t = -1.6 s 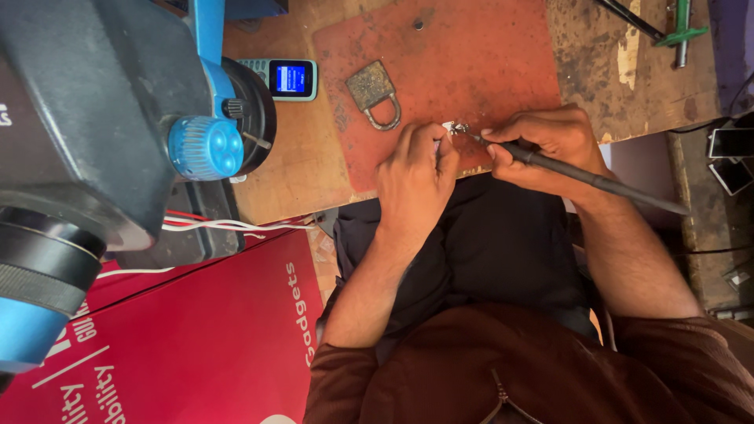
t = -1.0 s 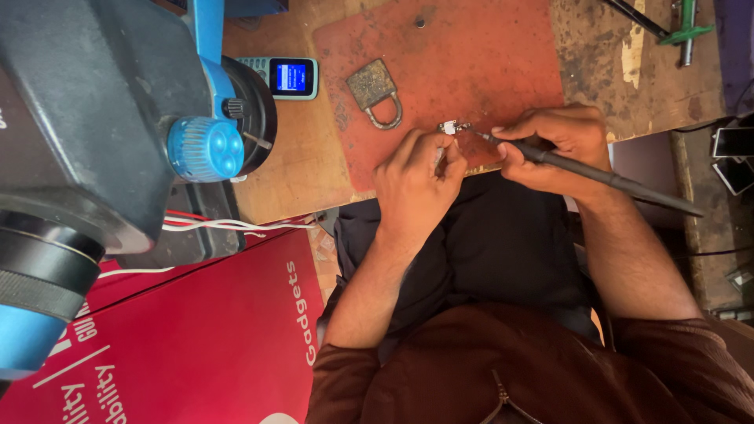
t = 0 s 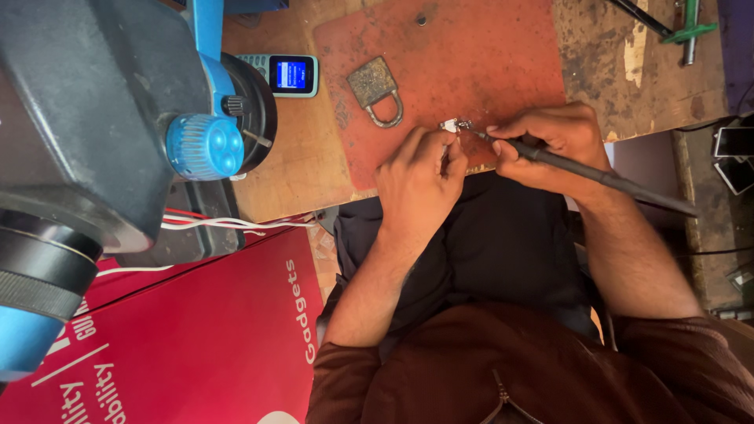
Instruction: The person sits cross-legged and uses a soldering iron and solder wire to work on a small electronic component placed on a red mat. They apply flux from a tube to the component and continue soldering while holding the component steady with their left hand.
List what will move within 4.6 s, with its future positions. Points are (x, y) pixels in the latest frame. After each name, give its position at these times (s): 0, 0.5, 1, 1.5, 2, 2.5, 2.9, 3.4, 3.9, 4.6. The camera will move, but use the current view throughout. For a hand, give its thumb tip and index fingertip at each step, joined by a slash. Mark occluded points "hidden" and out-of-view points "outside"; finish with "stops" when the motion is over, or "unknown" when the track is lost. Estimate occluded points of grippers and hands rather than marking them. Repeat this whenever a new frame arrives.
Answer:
black soldering iron: (575, 167) (574, 168) (575, 175) (592, 173) (581, 171) (575, 171) (576, 171) (572, 171) (573, 173) (585, 176)
left hand: (455, 140)/(449, 140) (455, 151)/(450, 146) (455, 155)/(448, 153) (456, 153)/(447, 155) (454, 149)/(449, 145) (453, 149)/(447, 147) (451, 146)/(447, 141) (451, 149)/(446, 145) (451, 147)/(442, 131) (453, 152)/(437, 126)
right hand: (496, 144)/(497, 132) (493, 145)/(498, 133) (495, 154)/(497, 145) (509, 150)/(514, 139) (498, 147)/(503, 137) (493, 148)/(497, 135) (490, 149)/(499, 136) (493, 153)/(495, 138) (494, 152)/(496, 138) (498, 158)/(503, 146)

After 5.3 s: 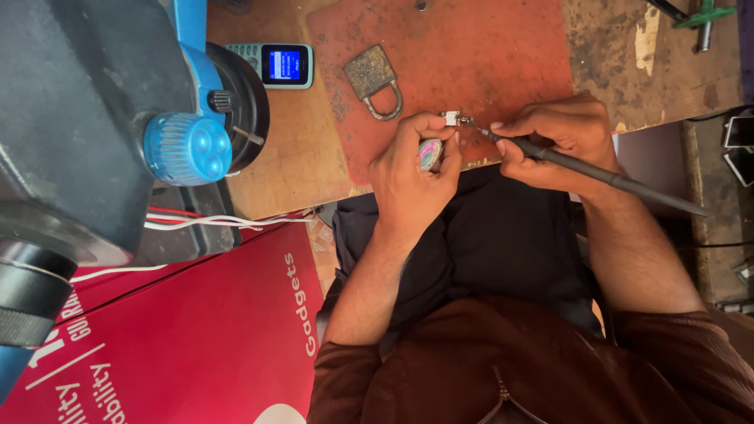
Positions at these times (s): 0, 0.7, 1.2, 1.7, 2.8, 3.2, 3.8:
black soldering iron: (582, 167) (582, 169) (583, 169) (585, 174) (600, 173) (597, 171) (593, 173)
left hand: (452, 133)/(436, 120) (459, 140)/(441, 125) (459, 143)/(451, 141) (453, 147)/(444, 141) (464, 140)/(457, 136) (465, 140)/(458, 137) (462, 138)/(457, 127)
right hand: (497, 142)/(503, 129) (494, 145)/(501, 133) (495, 143)/(501, 133) (494, 150)/(502, 140) (515, 141)/(522, 132) (509, 140)/(517, 133) (508, 141)/(514, 136)

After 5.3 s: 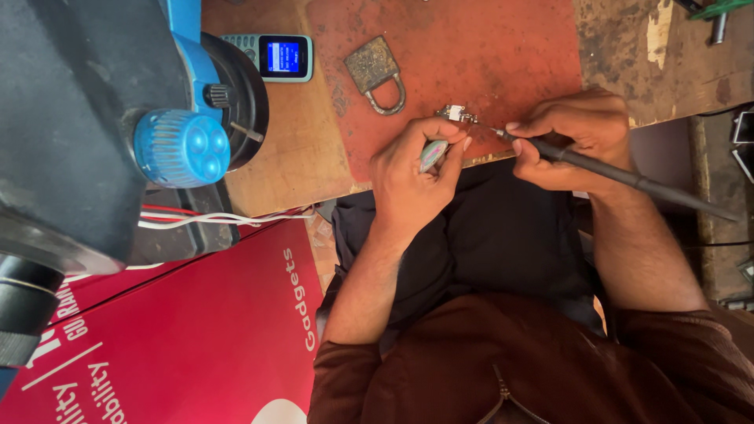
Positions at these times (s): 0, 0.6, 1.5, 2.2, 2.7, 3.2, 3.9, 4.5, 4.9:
left hand: (465, 135)/(450, 129) (466, 137)/(451, 131) (457, 131)/(441, 129) (458, 132)/(444, 129) (453, 135)/(446, 127) (449, 135)/(444, 131) (452, 142)/(444, 138) (460, 148)/(452, 140) (463, 143)/(454, 137)
right hand: (512, 139)/(521, 132) (506, 142)/(518, 135) (517, 134)/(525, 122) (502, 139)/(508, 126) (499, 137)/(507, 128) (499, 143)/(505, 132) (497, 148)/(507, 140) (530, 138)/(536, 127) (523, 143)/(530, 131)

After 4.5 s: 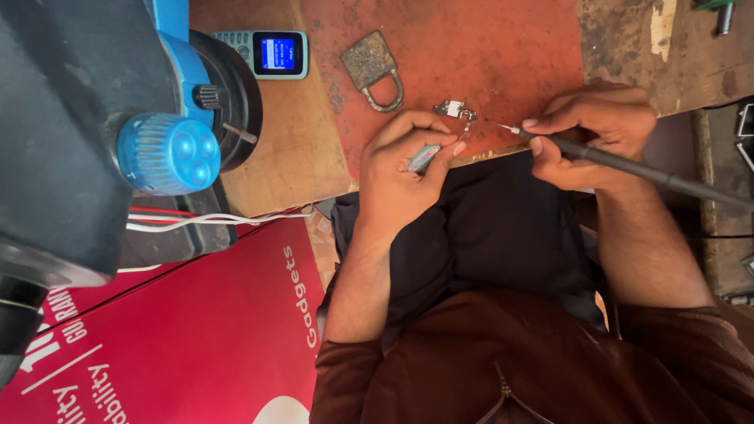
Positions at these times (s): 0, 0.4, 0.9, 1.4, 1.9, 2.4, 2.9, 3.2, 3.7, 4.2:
black soldering iron: (617, 163) (614, 164) (607, 168) (601, 170) (611, 163) (622, 155) (607, 164) stops
small mint-green solder wick spool: (423, 157) (429, 156) (431, 154) (431, 152) (424, 158) (422, 117) (445, 157) stops
left hand: (460, 144)/(451, 136) (463, 140)/(454, 133) (464, 136)/(454, 132) (461, 137)/(454, 133) (457, 145)/(452, 140) (454, 100)/(446, 90) (460, 133)/(457, 122) (462, 135)/(456, 124) stops
right hand: (531, 133)/(537, 122) (524, 139)/(531, 126) (511, 137)/(524, 134) (507, 142)/(517, 135) (520, 139)/(527, 132) (542, 118)/(549, 109) (520, 138)/(525, 127) (513, 133)/(520, 124) (511, 134)/(521, 128) (509, 135)/(520, 131)

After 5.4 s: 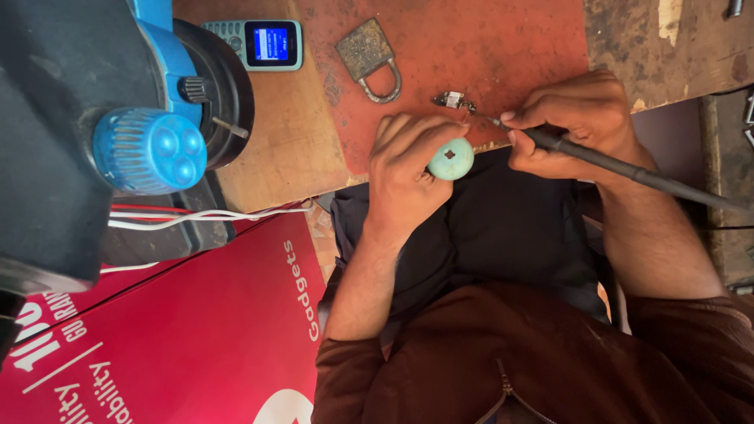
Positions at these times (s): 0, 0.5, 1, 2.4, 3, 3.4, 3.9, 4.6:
black soldering iron: (603, 161) (621, 146) (623, 144) (618, 144) (611, 149) (606, 150) (586, 148) (582, 149)
small circuit board with white label: (455, 101) (455, 101) (455, 101) (458, 93) (455, 94) (452, 82) stops
small mint-green solder wick spool: (450, 158) (440, 157) (463, 68) hidden hidden hidden hidden hidden
left hand: (447, 150)/(460, 124) (440, 147)/(451, 119) (396, 65)/(395, 32) (433, 116)/(436, 90) (452, 119)/(451, 102) (445, 108)/(444, 90) (447, 111)/(449, 91) (448, 105)/(445, 90)
right hand: (506, 131)/(520, 125) (540, 121)/(544, 108) (541, 107)/(551, 95) (538, 110)/(545, 96) (529, 119)/(536, 103) (526, 120)/(533, 104) (506, 122)/(510, 105) (495, 116)/(498, 99)

